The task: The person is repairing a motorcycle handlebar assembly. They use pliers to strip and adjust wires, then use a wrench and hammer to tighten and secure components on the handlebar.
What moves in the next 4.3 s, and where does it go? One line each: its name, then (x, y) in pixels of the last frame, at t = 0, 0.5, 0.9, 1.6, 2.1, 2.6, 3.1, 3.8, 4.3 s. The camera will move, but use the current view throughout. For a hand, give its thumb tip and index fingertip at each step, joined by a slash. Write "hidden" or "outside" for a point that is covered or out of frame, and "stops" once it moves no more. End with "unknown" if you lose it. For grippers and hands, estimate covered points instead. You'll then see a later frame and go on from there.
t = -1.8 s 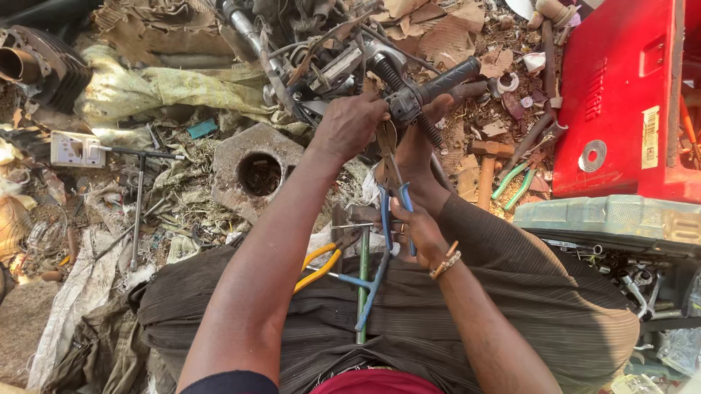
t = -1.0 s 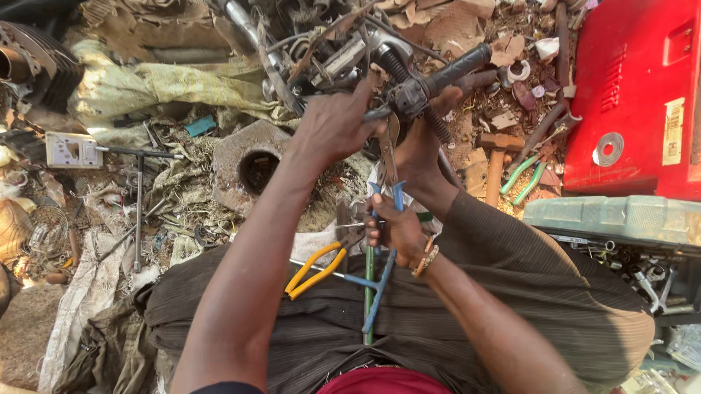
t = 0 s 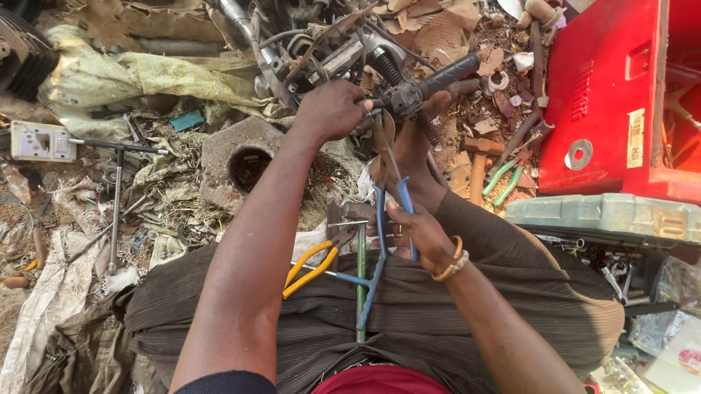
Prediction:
blue-handled pliers: (394, 184) (395, 179) (390, 177) (394, 178) (401, 178) (395, 181) (397, 179) (403, 187) (396, 230)
sheathed cable with blue wires: (272, 79) (280, 80) (284, 80) (280, 77) (281, 75) (278, 78) (276, 80) (264, 70) (216, 68)
left hand: (370, 104)/(362, 107) (372, 107)/(363, 107) (376, 107)/(366, 109) (369, 110)/(369, 102) (373, 113)/(370, 111) (371, 110)/(368, 111) (361, 120)/(361, 114) (339, 106)/(342, 103) (145, 125)/(179, 124)
right hand: (391, 203)/(378, 210) (390, 192)/(381, 195) (383, 186)/(371, 195) (392, 187)/(381, 193) (396, 185)/(390, 193) (389, 194)/(378, 199) (393, 185)/(384, 192) (397, 201)/(392, 189) (395, 244)/(380, 236)

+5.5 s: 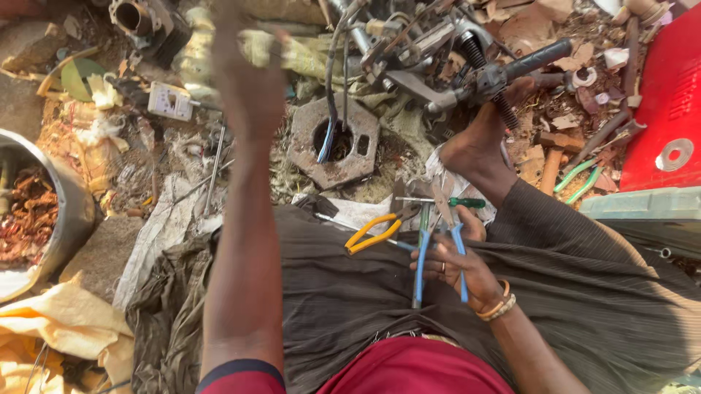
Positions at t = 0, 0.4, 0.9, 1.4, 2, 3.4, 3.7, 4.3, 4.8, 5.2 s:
blue-handled pliers: (444, 233) (446, 224) (413, 202) (427, 196) (424, 190) (420, 196) (419, 195) (415, 194) stops
motorcycle handlebar assembly: (489, 80) (489, 80) (489, 80) (489, 80) (519, 66) (403, 116) (437, 96) (419, 114) (508, 74) (408, 126)
left hand: (282, 41)/(233, 1) (332, 156)/(316, 132) (391, 190)/(391, 197) (411, 204)/(407, 193) (406, 198)/(403, 196) (398, 190)/(397, 192) (396, 191)/(393, 192) (394, 188)/(390, 189) (391, 187)/(388, 188) (387, 193)/(387, 194)
right hand: (442, 246)/(422, 236) (447, 245)/(426, 225) (413, 210)/(400, 209) (472, 184)/(480, 173) (573, 5)/(583, 9) (404, 91)/(414, 101) (508, 7)/(503, 33) (442, 70)/(447, 89) outside (422, 92)/(428, 100)

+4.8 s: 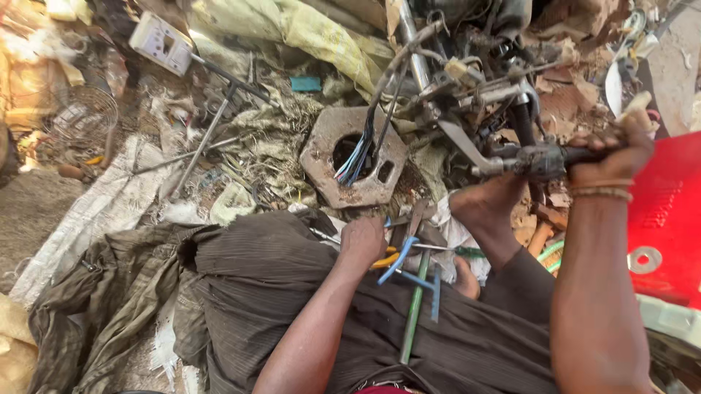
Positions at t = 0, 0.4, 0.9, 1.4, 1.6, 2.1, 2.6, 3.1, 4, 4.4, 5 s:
blue-handled pliers: (403, 238) (398, 238) (397, 237) (396, 236) (395, 234) (394, 236) (390, 220) (342, 235) (359, 224) (369, 219) (378, 234)
motorcycle handlebar assembly: (542, 162) (456, 193) (548, 156) (544, 161) (538, 156) (529, 162) (520, 144) (450, 121) stops
L-shaped socket wrench: hidden hidden hidden hidden hidden hidden hidden (543, 374) (543, 374) outside outside
left hand: (380, 225)/(376, 224) (373, 230)/(372, 229) (377, 233)/(374, 231) (378, 229)/(375, 227) (378, 227)/(373, 228) (380, 228)/(375, 227) (393, 262)/(386, 242) (369, 299)/(356, 265) (409, 261)/(388, 239) (414, 263)/(398, 248) outside
right hand: (636, 102)/(634, 120) (505, 178)/(498, 183) (643, 107)/(628, 126) (618, 118)/(612, 126) (607, 122)/(593, 133) (585, 142)/(625, 131) (597, 155)/(579, 152) outside outside outside outside

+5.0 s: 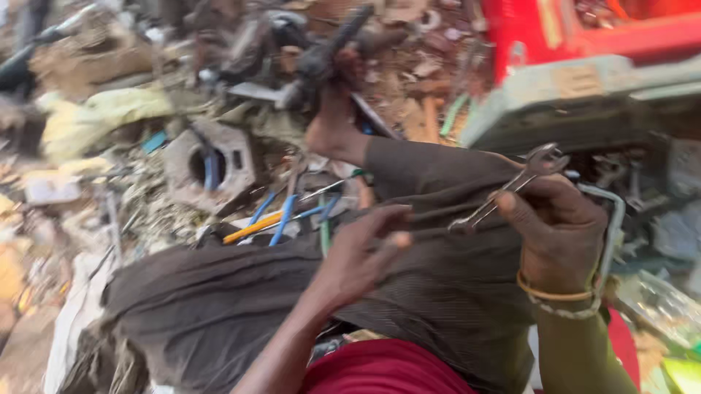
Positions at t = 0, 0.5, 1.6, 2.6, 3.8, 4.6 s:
motorcycle handlebar assembly: (315, 63) (315, 63) (274, 104) (256, 107) (231, 105) (223, 77)
open-end wrench: (509, 190) (161, 163) (147, 171) (179, 172) (239, 198) (249, 189)
left hand: (395, 245)/(395, 217) (148, 182)/(165, 184) (134, 176)/(149, 181) (160, 182)/(179, 186) (218, 212)/(222, 199) (226, 209)/(236, 189)
right hand: (505, 199)/(510, 187) (310, 68)/(313, 66) (175, 30)/(171, 7) (144, 88)/(142, 67) (209, 34)/(202, 27) (219, 156)/(200, 151)

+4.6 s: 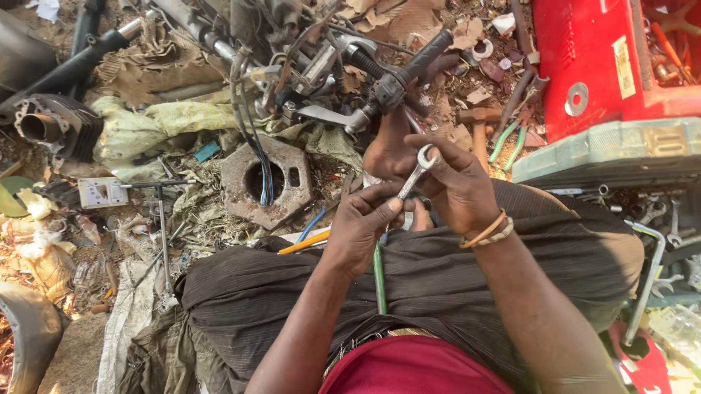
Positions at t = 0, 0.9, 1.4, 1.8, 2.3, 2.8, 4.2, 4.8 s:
open-end wrench: (409, 186) (412, 192) (431, 200) outside (692, 215) (692, 215) hidden hidden
long ring spanner: hidden hidden hidden hidden hidden hidden outside (240, 176)
L-shaped socket wrench: (651, 274) (651, 274) (651, 274) (651, 274) (666, 261) (686, 265) outside hidden
left hand: (397, 199)/(405, 184) (404, 202)/(418, 195) (436, 217)/(440, 214) (456, 227)/(455, 217) (449, 216)/(440, 208) (429, 214)/(419, 205) (437, 246)/(440, 228) (238, 185)/(252, 204)
right hand: (434, 153)/(411, 142) (450, 156)/(430, 153) (465, 188)/(461, 166) outside (669, 265)/(680, 266) (666, 276)/(677, 278) (694, 244)/outside (430, 26)/(451, 5)

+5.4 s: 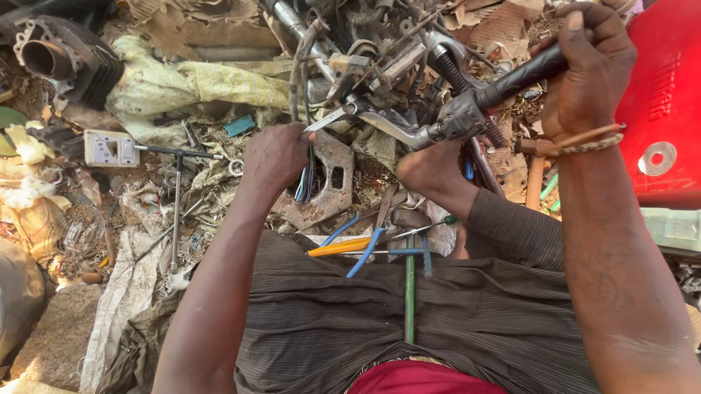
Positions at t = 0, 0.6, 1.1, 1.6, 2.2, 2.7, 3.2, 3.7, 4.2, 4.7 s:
long ring spanner: (298, 134) (308, 146) (310, 141) (306, 141) (299, 151) (307, 150) (313, 149) (319, 148) (324, 147) (332, 144)
left hand: (310, 132)/(300, 142) (309, 142)/(293, 169) (312, 145)/(297, 171) (304, 147)/(295, 163) (310, 166)/(309, 162) (320, 144)/(310, 128) (328, 141)/(318, 131) (323, 157)/(327, 132) (318, 142)/(322, 165) (249, 130)/(245, 109)
right hand: (573, 16)/(569, 22) (580, 8)/(559, 23) outside/(588, 17) (601, 25)/(596, 35) (329, 126)/(310, 127) (157, 121)/(171, 125) (192, 233)/(220, 218) (169, 196)/(165, 164) (357, 124)/(347, 125) (336, 125)/(335, 127)

